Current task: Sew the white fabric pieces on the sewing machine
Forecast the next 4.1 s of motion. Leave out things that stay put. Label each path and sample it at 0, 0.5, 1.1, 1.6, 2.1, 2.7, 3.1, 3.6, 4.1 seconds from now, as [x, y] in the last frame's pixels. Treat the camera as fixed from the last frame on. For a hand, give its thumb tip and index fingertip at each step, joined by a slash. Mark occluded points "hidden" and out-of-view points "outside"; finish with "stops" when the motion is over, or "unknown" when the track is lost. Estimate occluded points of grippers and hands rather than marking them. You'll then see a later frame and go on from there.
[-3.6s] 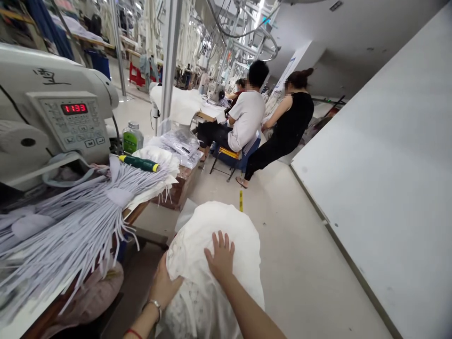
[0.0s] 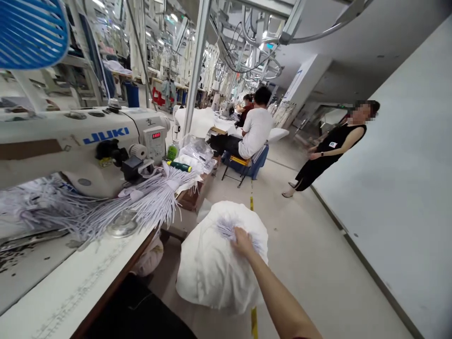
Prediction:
small bunch of lavender strips: [234, 233] hidden hidden hidden [202, 247] stops

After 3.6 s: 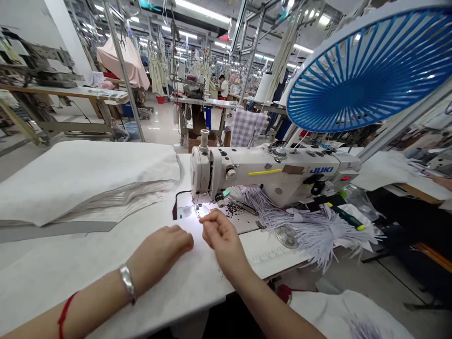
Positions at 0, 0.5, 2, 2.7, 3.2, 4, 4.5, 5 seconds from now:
small metal tweezers: hidden hidden hidden [205, 227] [210, 208] stops
left hand: [187, 240]/[189, 252] [188, 197]/[186, 205] [191, 232]/[188, 240] [193, 224]/[192, 230] [194, 211]/[190, 218] stops
right hand: [203, 227]/[196, 228] [204, 203]/[206, 211] [237, 204]/[238, 202] [205, 229]/[211, 228] [205, 209]/[204, 210] [202, 210]/[201, 214] stops

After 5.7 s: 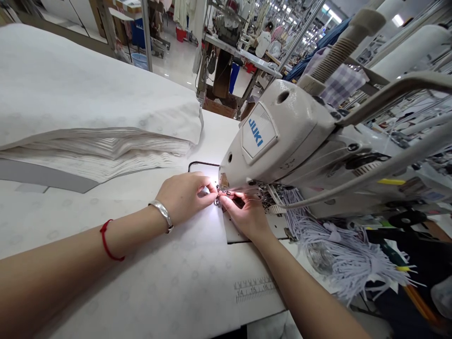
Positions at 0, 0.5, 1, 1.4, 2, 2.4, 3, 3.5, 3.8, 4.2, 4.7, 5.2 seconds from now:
white fabric piece: [148, 270] [148, 270] [148, 270] [148, 270] [148, 270] [148, 270] [135, 279] [141, 284] [135, 289] [122, 297] [125, 296] [121, 298]
small metal tweezers: [229, 194] [229, 194] [229, 194] [229, 194] [236, 195] [273, 196] hidden hidden hidden hidden hidden hidden
left hand: [213, 193]/[201, 201] [214, 193]/[200, 200] [215, 192]/[202, 200] [216, 193]/[204, 201] [212, 192]/[207, 198] [202, 190]/[208, 190] [213, 201]/[209, 200] [224, 217]/[214, 215] [229, 212]/[215, 218] [227, 215]/[213, 223] [225, 212]/[210, 217] [225, 211]/[214, 218]
right hand: [221, 197]/[220, 198] [220, 197]/[220, 195] [220, 196]/[221, 196] [220, 196]/[222, 199] [225, 195]/[227, 195] [282, 177]/[277, 192] [222, 219]/[231, 214] [221, 218]/[227, 225] [222, 226]/[220, 212] [223, 235]/[220, 209] [219, 223]/[214, 211] [223, 228]/[215, 208]

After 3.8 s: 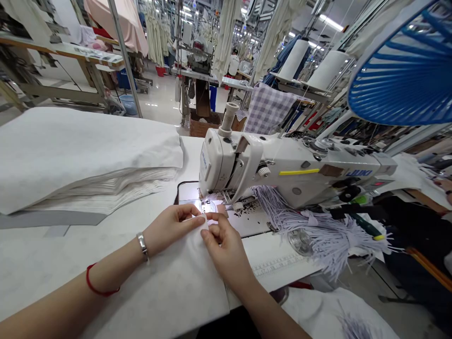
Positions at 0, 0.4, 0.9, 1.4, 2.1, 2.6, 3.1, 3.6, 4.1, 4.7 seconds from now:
white fabric piece: [145, 287] [134, 293] [136, 294] [133, 294] [151, 284] [156, 278] [156, 273] [157, 258] [159, 253] [155, 256]
left hand: [208, 218]/[201, 225] [205, 220]/[199, 229] [204, 218]/[196, 225] [203, 218]/[199, 226] [206, 220]/[204, 225] [201, 222]/[205, 223] [202, 249]/[209, 225] [201, 238]/[205, 218] [199, 239]/[205, 217] [202, 241]/[206, 214]
right hand: [206, 230]/[203, 220] [204, 236]/[202, 217] [202, 227]/[198, 220] [205, 231]/[198, 217] [214, 235]/[208, 230] [214, 236]/[205, 229] [210, 249]/[205, 231] [206, 242]/[202, 220] [202, 230]/[206, 216] [210, 215]/[209, 217]

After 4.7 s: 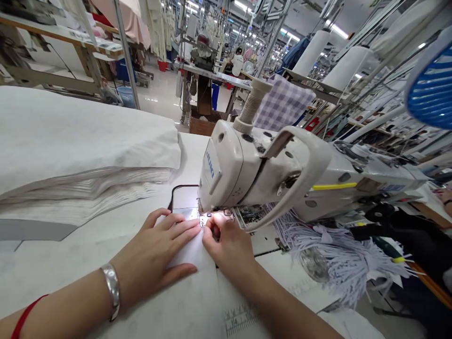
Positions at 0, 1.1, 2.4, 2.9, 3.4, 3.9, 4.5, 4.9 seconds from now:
white fabric piece: [134, 292] [128, 298] [130, 311] [125, 305] [120, 302] [120, 294] [113, 285] [106, 279]
left hand: [199, 267]/[205, 229] [197, 263]/[201, 233] [192, 266]/[206, 243] [193, 275]/[206, 241] [195, 291]/[203, 245] [188, 284]/[204, 251] [184, 286]/[204, 257] [192, 305]/[207, 251]
right hand: [210, 228]/[208, 231] [199, 234]/[209, 232] [206, 245]/[209, 262] [207, 247]/[212, 266] [206, 249]/[209, 266] [206, 251]/[208, 264] stops

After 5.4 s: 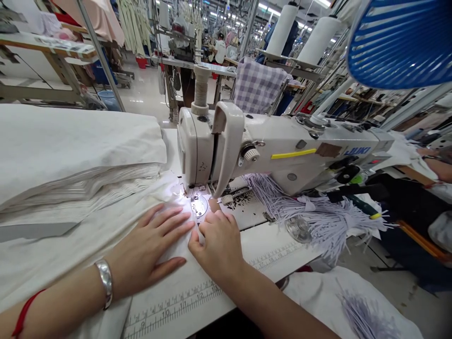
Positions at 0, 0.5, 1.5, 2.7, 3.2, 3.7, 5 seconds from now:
white fabric piece: [102, 252] [100, 246] [104, 234] hidden hidden hidden hidden
white fabric piece: [71, 142] [71, 142] [71, 142] [71, 142] [71, 142] outside outside
left hand: [186, 255]/[197, 223] [184, 243]/[195, 225] [175, 212]/[187, 213] unknown
right hand: [198, 231]/[200, 240] [197, 224]/[199, 234] [198, 212]/[199, 221] unknown

